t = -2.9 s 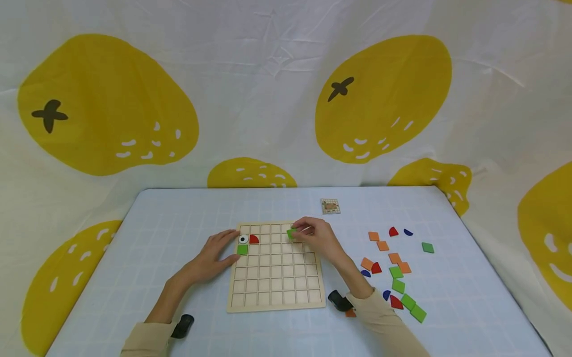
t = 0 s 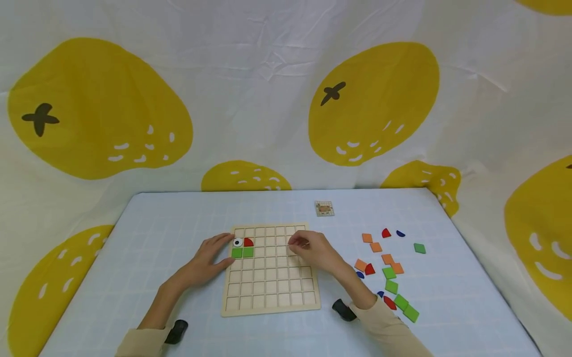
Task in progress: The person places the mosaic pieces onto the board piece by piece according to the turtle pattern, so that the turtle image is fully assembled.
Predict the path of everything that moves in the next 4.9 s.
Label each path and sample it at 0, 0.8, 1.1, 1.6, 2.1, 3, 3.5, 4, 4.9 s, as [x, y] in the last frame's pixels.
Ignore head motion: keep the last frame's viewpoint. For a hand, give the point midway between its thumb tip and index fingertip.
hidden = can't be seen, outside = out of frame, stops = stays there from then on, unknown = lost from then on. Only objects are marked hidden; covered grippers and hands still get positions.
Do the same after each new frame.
green square tile: [411, 313] [411, 313] [411, 313] [411, 313] [411, 313] [410, 312] [401, 297] [378, 280] [334, 257]
right hand: [288, 249] [334, 252] [348, 258] [369, 273] [387, 292] [404, 308] [398, 301] [378, 282] [335, 259]

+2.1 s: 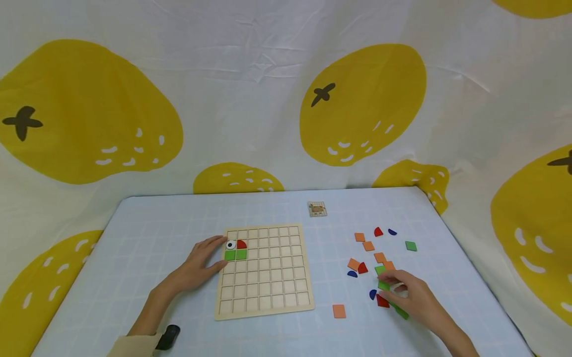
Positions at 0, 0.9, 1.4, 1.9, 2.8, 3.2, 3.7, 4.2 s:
green square tile: [403, 314] [403, 309] [393, 294] [371, 279] [328, 257] [312, 251] [293, 244] [269, 246]
right hand: [380, 290] [397, 306] [390, 298] [371, 281] [328, 259] [313, 252] [292, 245] [268, 245]

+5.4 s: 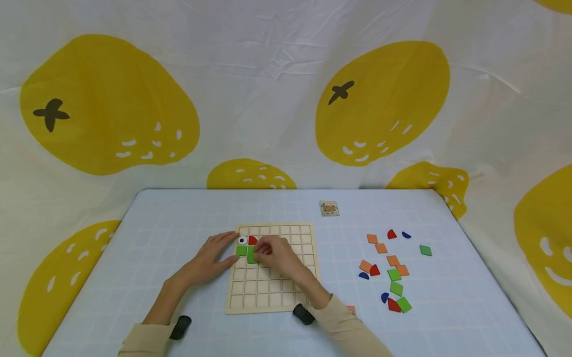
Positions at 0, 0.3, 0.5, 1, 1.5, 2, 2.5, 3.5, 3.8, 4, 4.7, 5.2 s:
red quarter-circle tile: [374, 271] [374, 271] [374, 271] [374, 271] [374, 271] [374, 271] [375, 270] [375, 268] [374, 268] [373, 265] [347, 255] [324, 251]
right hand: [252, 258] [251, 261] [252, 262] [273, 260] [299, 258] [327, 255] [353, 258] [371, 270] [370, 268] [369, 267] [344, 257] [321, 251]

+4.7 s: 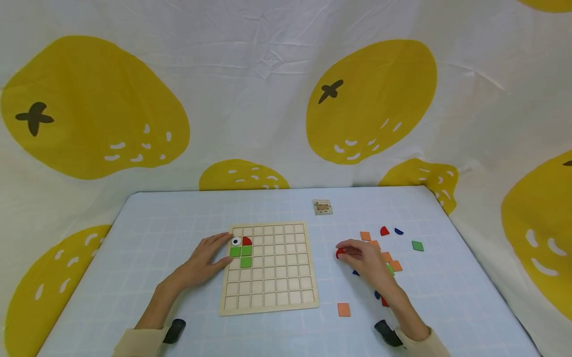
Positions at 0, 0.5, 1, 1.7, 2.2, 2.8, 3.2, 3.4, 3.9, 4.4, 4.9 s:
red quarter-circle tile: [341, 253] [318, 250] [293, 251] [264, 256] [250, 266] [246, 273] stops
right hand: [338, 255] [315, 250] [290, 251] [262, 255] [248, 265] [243, 271] [242, 276] [241, 276] [243, 275] [254, 274] [277, 274]

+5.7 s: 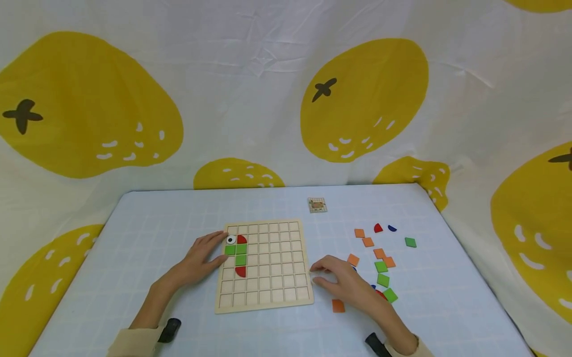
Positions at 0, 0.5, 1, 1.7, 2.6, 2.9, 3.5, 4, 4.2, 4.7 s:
orange square tile: [338, 305] [338, 305] [338, 305] [330, 297] [297, 269] [286, 260] [263, 255] [255, 256] stops
right hand: [311, 280] [329, 297] [336, 309] [324, 300] [293, 270] [282, 261] [261, 257] [255, 257] [255, 257] [251, 259]

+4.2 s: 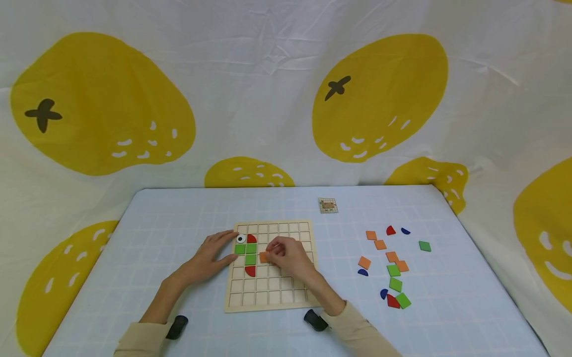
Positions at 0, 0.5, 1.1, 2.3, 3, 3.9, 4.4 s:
orange square tile: [365, 263] [365, 263] [365, 263] hidden [364, 264] [355, 257] [330, 256]
right hand: [264, 257] [261, 259] [277, 258] [339, 255] [360, 261] [351, 260] [328, 256]

